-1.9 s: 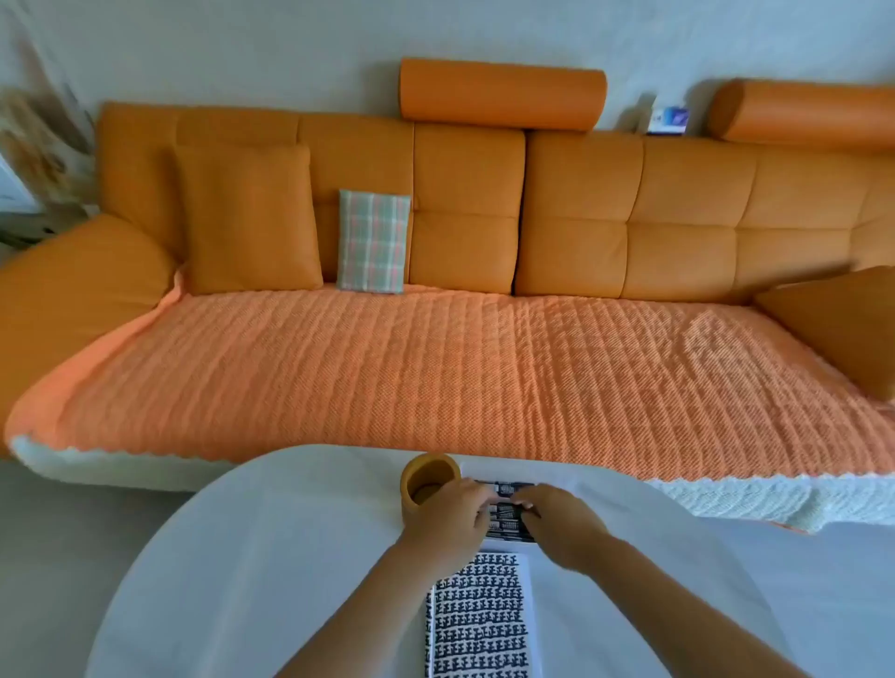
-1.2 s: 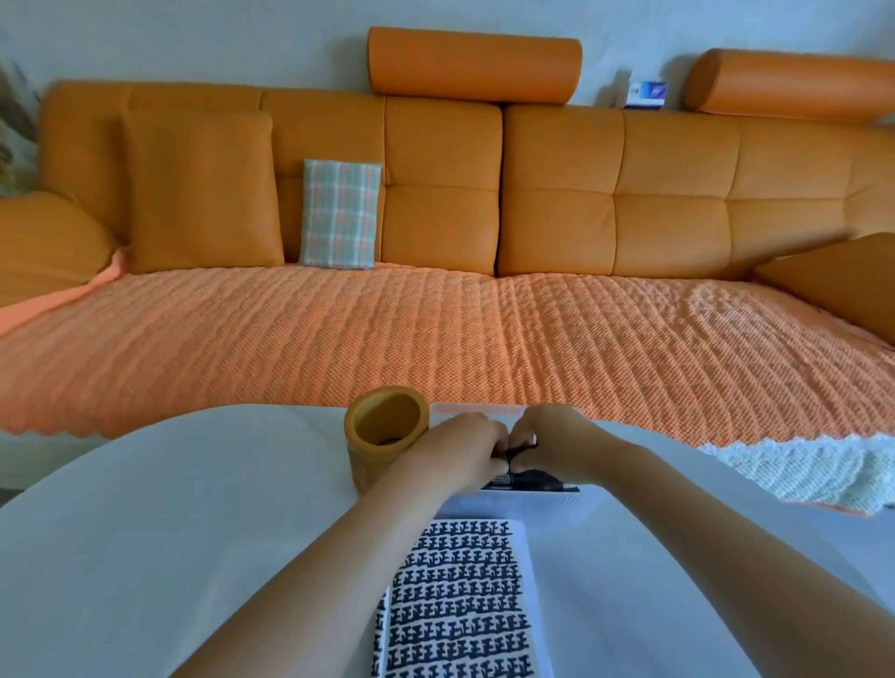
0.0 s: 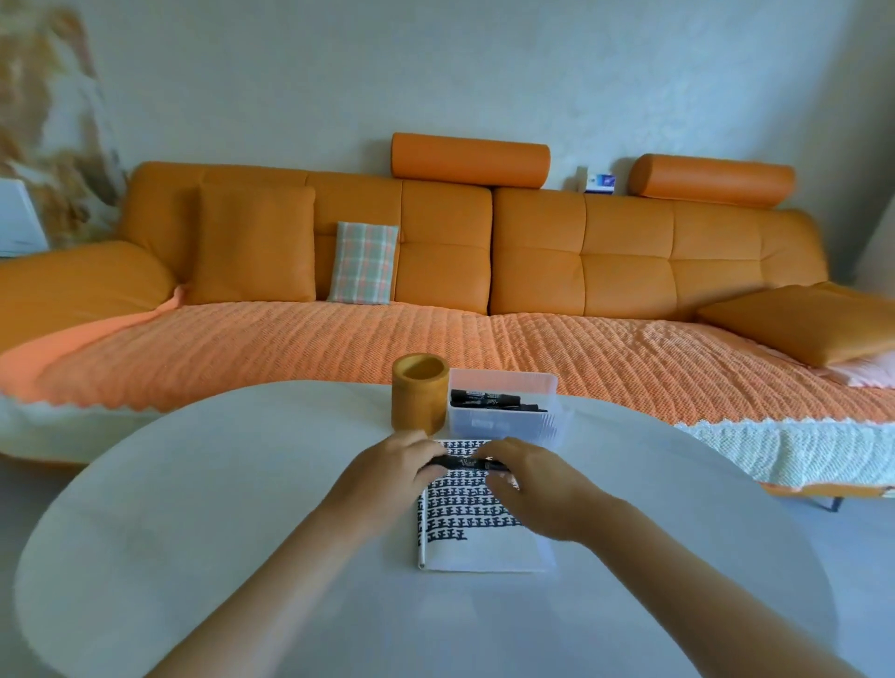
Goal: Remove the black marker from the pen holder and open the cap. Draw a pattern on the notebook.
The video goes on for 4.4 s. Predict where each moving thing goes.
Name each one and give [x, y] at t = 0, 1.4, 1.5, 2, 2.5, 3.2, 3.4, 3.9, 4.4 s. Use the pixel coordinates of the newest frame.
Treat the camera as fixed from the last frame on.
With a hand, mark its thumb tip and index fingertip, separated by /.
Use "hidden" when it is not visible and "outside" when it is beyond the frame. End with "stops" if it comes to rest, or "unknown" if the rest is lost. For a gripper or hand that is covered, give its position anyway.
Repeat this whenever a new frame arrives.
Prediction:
black marker: [468, 463] [494, 481] [500, 477] [512, 482] [524, 510] [516, 527] stops
black marker cap: [439, 461] [413, 472] [416, 478] [433, 500] stops
left hand: [447, 463]/[449, 452] [415, 471]/[414, 475] [420, 480]/[426, 468] [443, 499]/[445, 484] [455, 572]/[458, 554] stops
right hand: [489, 468]/[477, 462] [493, 480]/[501, 497] [502, 477]/[487, 470] [522, 499]/[489, 461] [482, 512]/[491, 512] [475, 532]/[493, 536] [480, 533]/[496, 536] [480, 536]/[497, 538] [478, 541]/[494, 542]

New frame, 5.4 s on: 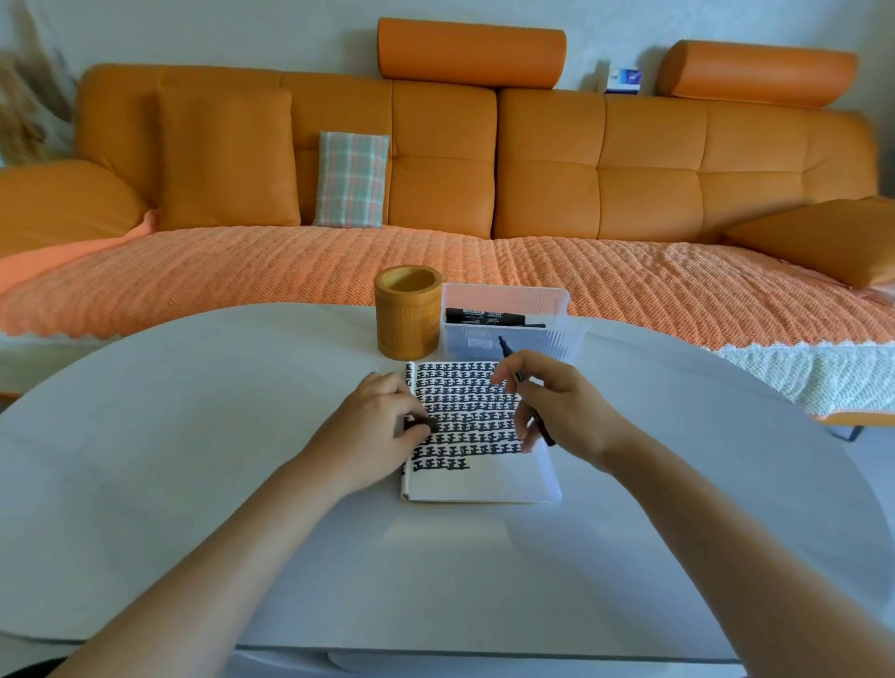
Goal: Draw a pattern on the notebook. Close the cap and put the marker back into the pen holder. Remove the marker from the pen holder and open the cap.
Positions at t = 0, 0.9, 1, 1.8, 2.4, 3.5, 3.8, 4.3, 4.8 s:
black marker: [527, 393] [481, 418] [477, 415] [473, 377] [417, 244] [399, 284] stops
black marker: hidden hidden hidden hidden hidden hidden [470, 290] [498, 333] [540, 355]
left hand: [431, 420]/[431, 409] [446, 414]/[455, 408] [448, 418]/[453, 407] [450, 347]/[455, 323] [409, 297]/[400, 277] [422, 302]/[391, 271] [419, 289]/[383, 242] [472, 333]/[482, 305] [504, 386]/[491, 363]
right hand: [527, 385]/[496, 379] [482, 432]/[472, 411] [476, 428]/[473, 410] [478, 376]/[463, 368] [417, 241]/[416, 234] [486, 314]/[477, 309] [478, 286]/[475, 283] [518, 346]/[496, 318] [539, 346]/[528, 351]

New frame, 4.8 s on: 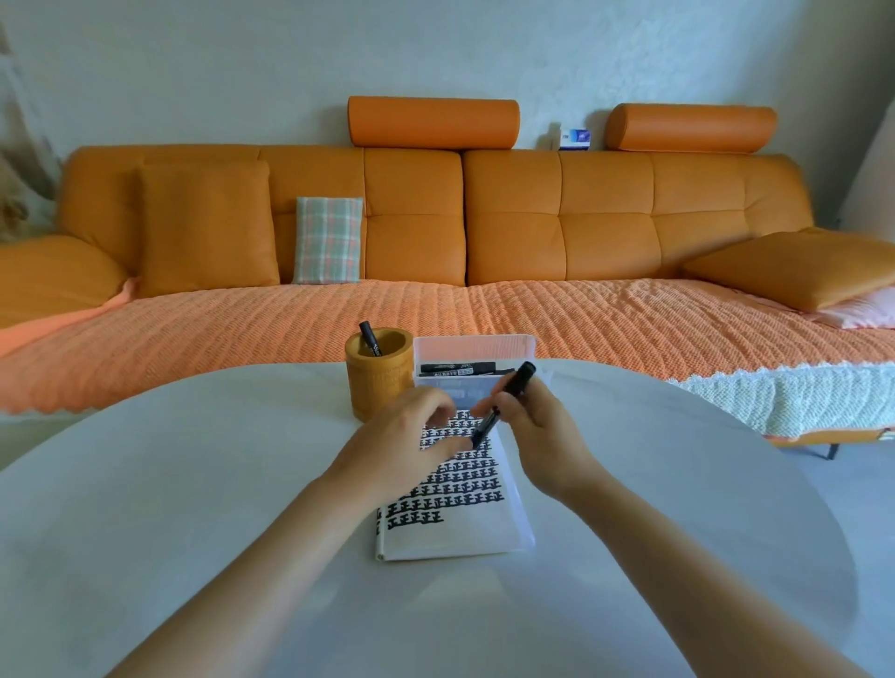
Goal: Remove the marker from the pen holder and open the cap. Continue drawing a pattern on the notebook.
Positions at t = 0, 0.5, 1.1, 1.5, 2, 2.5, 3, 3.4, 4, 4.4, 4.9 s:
black marker: [502, 404] [464, 457] [469, 459] [479, 447] [506, 449] [497, 493] [493, 504] [495, 508] [496, 509] [498, 507] [502, 462]
black marker cap: hidden [447, 457] [406, 455] [391, 475] [397, 487] [388, 496] [388, 496] hidden hidden hidden [391, 516]
left hand: [470, 437]/[456, 415] [455, 464]/[455, 450] [412, 458]/[410, 454] [412, 476]/[404, 464] [422, 484]/[421, 463] [429, 554]/[434, 550] [428, 554]/[435, 550] [427, 554]/[436, 548] [429, 556]/[436, 549] [428, 557]/[435, 550] [406, 511]/[412, 487]
right hand: [501, 396]/[491, 401] [462, 457]/[467, 471] [470, 456]/[471, 481] [493, 449]/[468, 421] [491, 460]/[470, 432] [456, 497]/[471, 501] [454, 507]/[474, 511] [457, 511]/[478, 513] [456, 514]/[474, 517] [460, 514]/[480, 515] [489, 458]/[463, 445]

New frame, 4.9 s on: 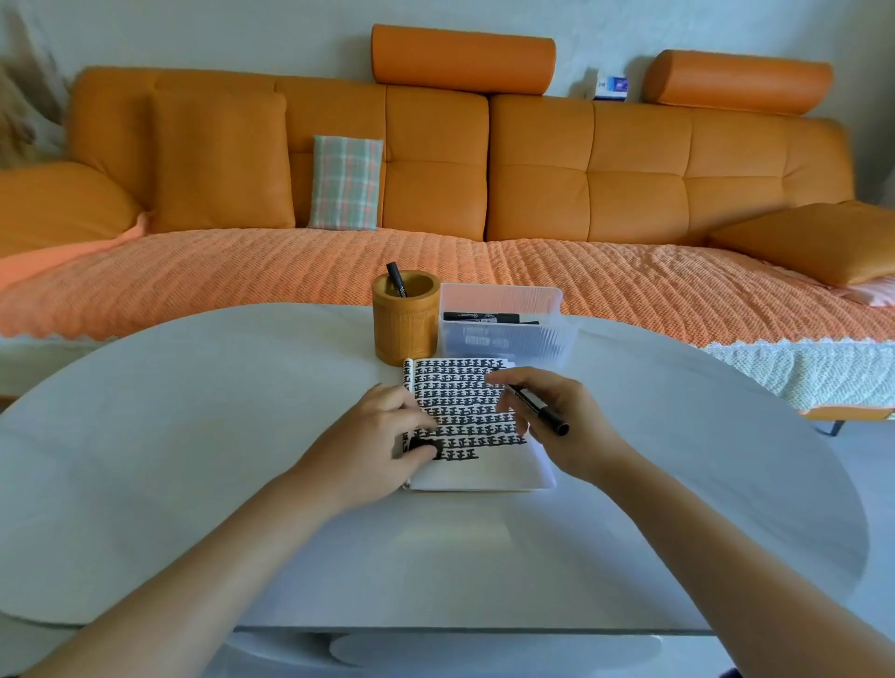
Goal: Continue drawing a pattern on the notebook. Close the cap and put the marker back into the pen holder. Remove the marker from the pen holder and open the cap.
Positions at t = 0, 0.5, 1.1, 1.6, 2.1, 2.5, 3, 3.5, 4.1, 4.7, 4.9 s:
black marker: [397, 282] [397, 282] [397, 282] [397, 282] [397, 282] [397, 282] [397, 282] [378, 278] [390, 282] [404, 286] [409, 288]
black marker: [534, 403] [505, 394] [494, 411] [481, 401] [450, 378] [434, 272] [384, 275] [382, 273] [403, 280] [415, 285] [420, 286]
black marker: hidden hidden hidden hidden hidden hidden hidden hidden hidden [477, 294] [490, 323]
black marker cap: [425, 446] [431, 403] [452, 408] [452, 396] [422, 366] hidden hidden hidden hidden hidden hidden
left hand: [434, 445]/[440, 424] [434, 410]/[441, 397] [457, 409]/[465, 404] [447, 403]/[453, 396] [434, 374]/[445, 354] [386, 305]/[363, 275] [396, 316]/[374, 290] [390, 275]/[356, 235] [391, 263]/[409, 248] [434, 259]/[449, 237] [472, 322]/[489, 293]
right hand: [518, 401]/[494, 386] [504, 404]/[499, 384] [487, 421]/[480, 406] [477, 408]/[466, 395] [462, 382]/[442, 376] [440, 265]/[437, 260] [396, 286]/[391, 283] [479, 292]/[461, 300] [466, 310]/[461, 308] [498, 302]/[464, 296] [516, 339]/[479, 318]

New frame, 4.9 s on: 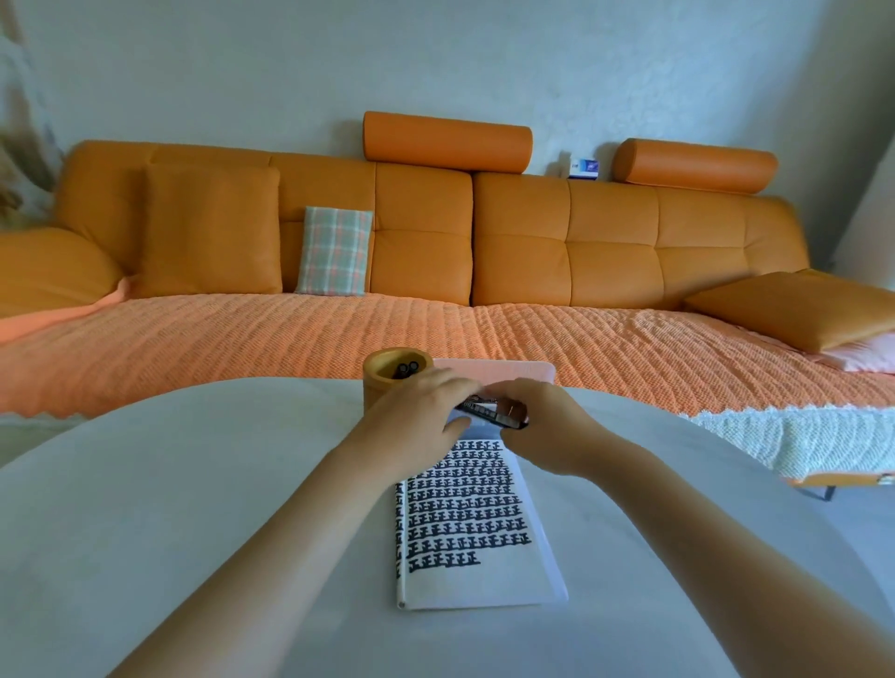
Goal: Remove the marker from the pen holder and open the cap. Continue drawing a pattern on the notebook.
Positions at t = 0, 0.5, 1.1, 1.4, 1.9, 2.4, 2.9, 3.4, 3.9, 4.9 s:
black marker: [488, 410] [518, 459] [498, 506] [497, 493] [491, 498] [493, 501] [519, 490] [527, 498] [547, 531] [542, 543]
black marker cap: hidden hidden [481, 504] [477, 494] [469, 496] [470, 500] [420, 499] [427, 509] [434, 520] hidden
left hand: [470, 410]/[487, 378] [501, 496]/[500, 487] [475, 521]/[482, 501] [476, 487]/[482, 492] [466, 488]/[472, 488] [461, 495]/[460, 505] [432, 497]/[441, 482] [474, 576]/[472, 551] [468, 608]/[470, 592] [469, 609]/[471, 588]
right hand: [516, 426]/[476, 404] [520, 443]/[504, 451] [498, 503]/[515, 525] [499, 495]/[498, 492] [487, 502]/[498, 510] [490, 509]/[499, 510] [521, 489]/[501, 476] [555, 504]/[507, 471] [509, 530]/[507, 524] [492, 547]/[517, 556]

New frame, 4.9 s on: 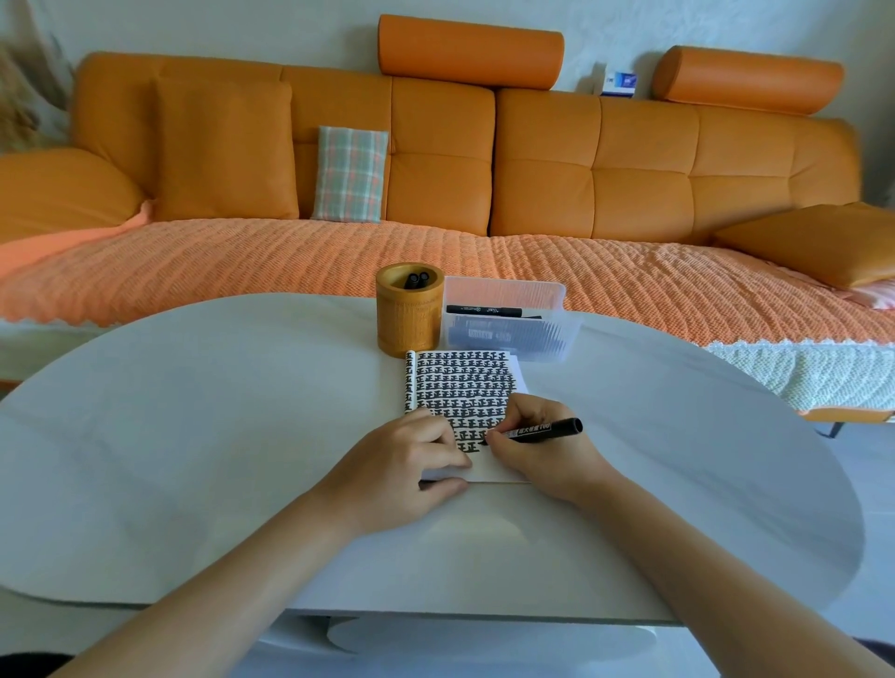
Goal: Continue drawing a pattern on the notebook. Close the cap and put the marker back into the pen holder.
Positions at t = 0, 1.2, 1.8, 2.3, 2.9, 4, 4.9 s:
black marker: [536, 433] [552, 419] [524, 398] [514, 398] [494, 405] [465, 243] hidden
black marker cap: hidden hidden [451, 422] [449, 386] [461, 401] hidden hidden
left hand: [467, 481]/[469, 466] [469, 480]/[472, 455] [453, 424]/[449, 411] [449, 394]/[450, 381] [460, 397]/[468, 398] [420, 272]/[424, 248] [426, 266]/[433, 257]
right hand: [491, 436]/[512, 443] [499, 422]/[516, 428] [532, 380]/[495, 368] [515, 404]/[504, 388] [487, 413]/[484, 404] [466, 237]/[463, 231] [494, 285]/[469, 293]

